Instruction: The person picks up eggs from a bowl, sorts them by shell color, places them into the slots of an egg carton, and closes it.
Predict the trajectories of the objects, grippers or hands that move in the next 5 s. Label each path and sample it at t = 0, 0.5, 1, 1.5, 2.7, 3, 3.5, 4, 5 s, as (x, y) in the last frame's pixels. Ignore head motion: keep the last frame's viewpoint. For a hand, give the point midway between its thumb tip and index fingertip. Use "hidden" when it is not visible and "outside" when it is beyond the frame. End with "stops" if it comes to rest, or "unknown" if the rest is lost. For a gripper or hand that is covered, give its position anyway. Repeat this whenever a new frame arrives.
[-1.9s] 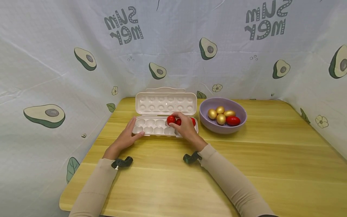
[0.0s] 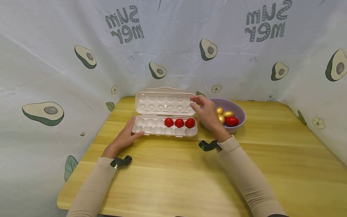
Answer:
right hand: (198, 101) (214, 99) (228, 99) (233, 101) (234, 112) (235, 114) (235, 116) (235, 118) (233, 125)

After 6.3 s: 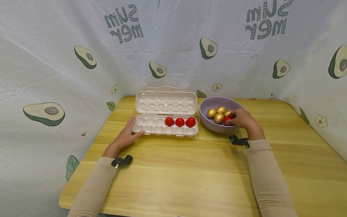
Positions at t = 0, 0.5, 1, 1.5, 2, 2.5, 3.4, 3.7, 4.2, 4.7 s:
red egg: (228, 121) (228, 120) (229, 115) (226, 112) (223, 108) (217, 104) (205, 105) (200, 107) (191, 107) (183, 107)
right hand: (234, 121) (233, 119) (234, 114) (232, 111) (230, 107) (224, 102) (212, 103) (207, 104) (198, 104) (190, 104)

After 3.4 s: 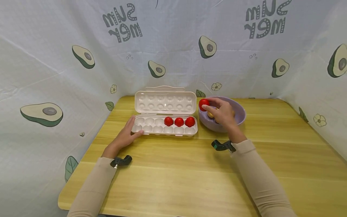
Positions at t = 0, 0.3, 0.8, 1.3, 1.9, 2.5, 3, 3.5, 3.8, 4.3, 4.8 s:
red egg: (204, 105) (199, 106) (190, 107) (182, 107) (175, 108) (168, 110) (162, 112) (159, 113) (159, 114) (160, 116) (160, 118)
right hand: (211, 102) (206, 103) (197, 104) (189, 104) (182, 106) (174, 107) (168, 110) (165, 112) (164, 113) (165, 114) (164, 117)

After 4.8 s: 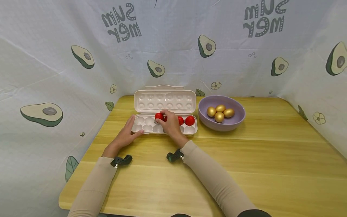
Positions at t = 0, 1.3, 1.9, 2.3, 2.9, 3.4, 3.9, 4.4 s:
right hand: (164, 116) (164, 115) (166, 109) (187, 100) (215, 96) (227, 97) (230, 101) (227, 107)

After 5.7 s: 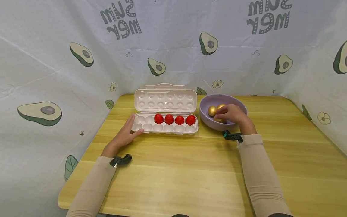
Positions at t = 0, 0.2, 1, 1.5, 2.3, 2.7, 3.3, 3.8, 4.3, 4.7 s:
gold egg: (220, 118) (220, 117) (220, 117) (219, 117) (219, 112) (217, 110) (210, 106) (202, 111) (197, 114) (193, 117)
right hand: (223, 116) (222, 117) (222, 119) (222, 118) (223, 109) (221, 107) (215, 103) (207, 108) (201, 112) (197, 116)

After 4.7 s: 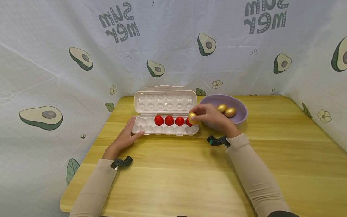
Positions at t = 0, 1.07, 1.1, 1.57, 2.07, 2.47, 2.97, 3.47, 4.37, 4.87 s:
gold egg: (193, 118) (189, 125) (189, 125) (190, 128) stops
right hand: (197, 117) (193, 125) (193, 126) (195, 127) (198, 122) (206, 111) (215, 103) (218, 103) (218, 108) (216, 111)

